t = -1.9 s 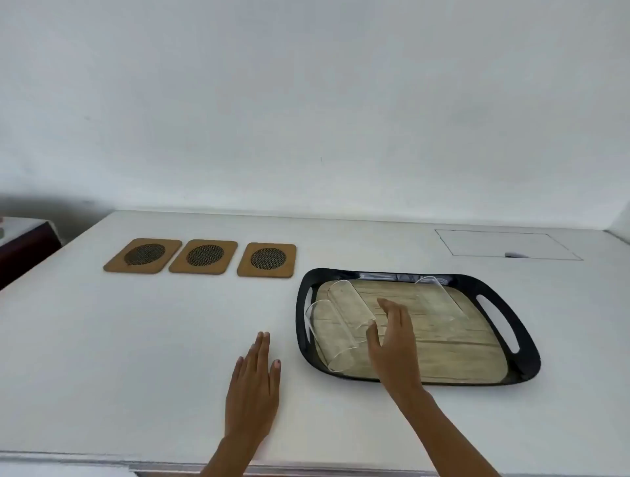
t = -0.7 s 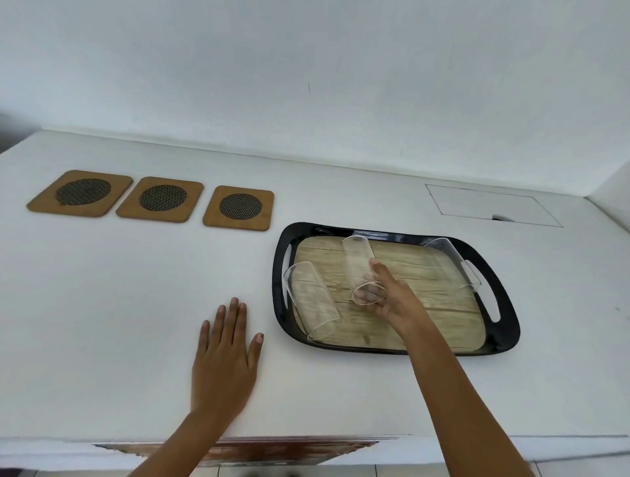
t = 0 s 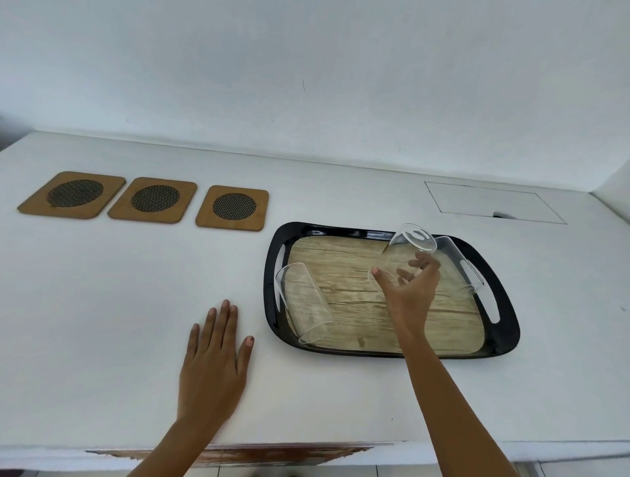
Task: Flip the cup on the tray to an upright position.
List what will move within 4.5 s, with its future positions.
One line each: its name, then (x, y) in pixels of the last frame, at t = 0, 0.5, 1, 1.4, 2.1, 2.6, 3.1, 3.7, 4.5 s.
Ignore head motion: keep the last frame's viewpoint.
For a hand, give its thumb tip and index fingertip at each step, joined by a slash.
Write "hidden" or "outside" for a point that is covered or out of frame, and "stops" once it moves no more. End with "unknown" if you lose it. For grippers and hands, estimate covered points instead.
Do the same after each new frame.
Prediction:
clear drinking glass: (304, 301) (304, 301) (304, 301) (304, 301) (323, 277) (330, 256) (325, 257) (325, 252) (325, 252)
clear drinking glass: (458, 267) (458, 267) (458, 267) (458, 267) (458, 267) (458, 267) (458, 267) (458, 267) (441, 264)
right hand: (373, 268)/(411, 254) (363, 276)/(400, 264) (361, 284)/(415, 266) (317, 296)/(343, 283) (330, 268)/(314, 282) (300, 274)/(335, 251) (297, 273)/(332, 247) (312, 278)/(354, 252) (426, 268)/(458, 267)

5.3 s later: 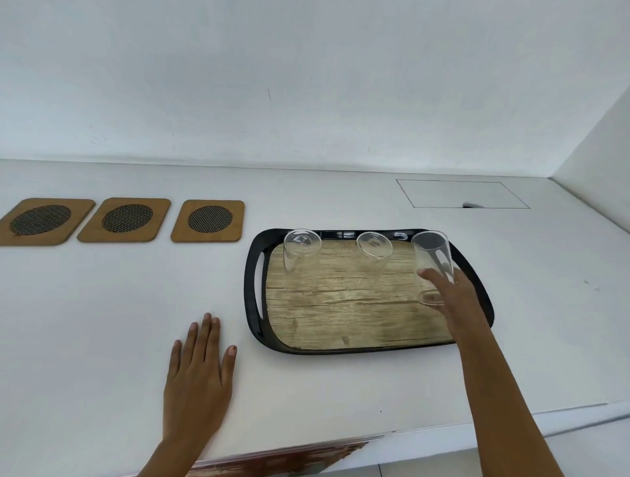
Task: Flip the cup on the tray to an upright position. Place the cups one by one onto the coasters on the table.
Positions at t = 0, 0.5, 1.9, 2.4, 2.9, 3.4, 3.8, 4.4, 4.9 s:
clear drinking glass: (302, 255) (302, 255) (302, 255) (302, 255) (302, 255) (285, 238) (232, 194) (206, 194) (205, 194)
left hand: (233, 348)/(213, 323) (233, 347)/(213, 323) (229, 348)/(213, 318) (230, 350)/(211, 317) (184, 296)/(165, 265) (179, 286)/(167, 262) (178, 285)/(166, 258) stops
right hand: (418, 271)/(429, 267) (422, 249)/(441, 231) (393, 263)/(403, 249) (300, 278)/(321, 248) (279, 265)/(322, 238) (265, 242)/(308, 216) (212, 200)/(250, 172) (189, 200)/(217, 170) (189, 196)/(221, 165)

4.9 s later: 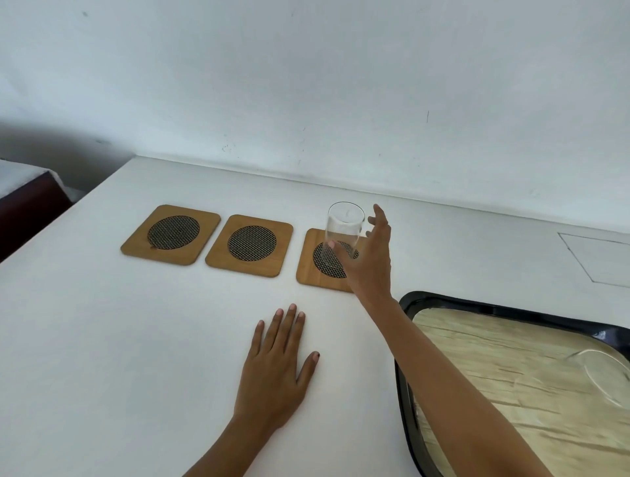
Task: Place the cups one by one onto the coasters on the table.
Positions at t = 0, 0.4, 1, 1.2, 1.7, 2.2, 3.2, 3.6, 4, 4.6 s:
clear drinking glass: (583, 378) (583, 378) (583, 378) (583, 378) (509, 347) (330, 274) (242, 216) stops
left hand: (313, 352)/(299, 309) (312, 355)/(300, 313) (301, 359)/(292, 322) (300, 355)/(292, 322) (299, 363)/(286, 324) (223, 332)/(220, 296) (223, 330)/(215, 296) (222, 330)/(214, 295) (222, 330)/(214, 295) (313, 385)/(304, 335)
right hand: (333, 242)/(376, 208) (465, 300)/(501, 282) (551, 380)/outside (546, 381)/(628, 377) (483, 355)/(560, 335) (306, 280)/(350, 244) (223, 222)/(247, 188) (226, 224)/(247, 189) (245, 229)/(276, 199) (446, 339)/(474, 312)

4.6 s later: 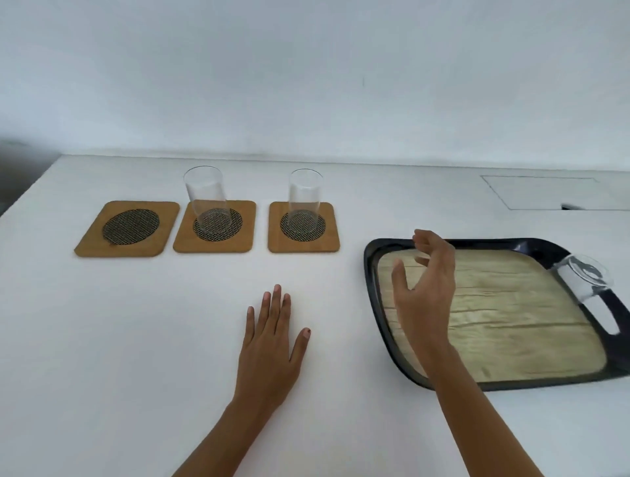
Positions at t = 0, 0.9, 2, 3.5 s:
clear drinking glass: (574, 281) (573, 285) (339, 244) (112, 199)
left hand: (306, 329)/(289, 291) (351, 337)/(330, 302) (197, 317)/(160, 291) (142, 317)/(113, 290)
right hand: (408, 264)/(426, 237) (539, 286)/(605, 284) (314, 259)/(361, 223) (97, 216)/(128, 175)

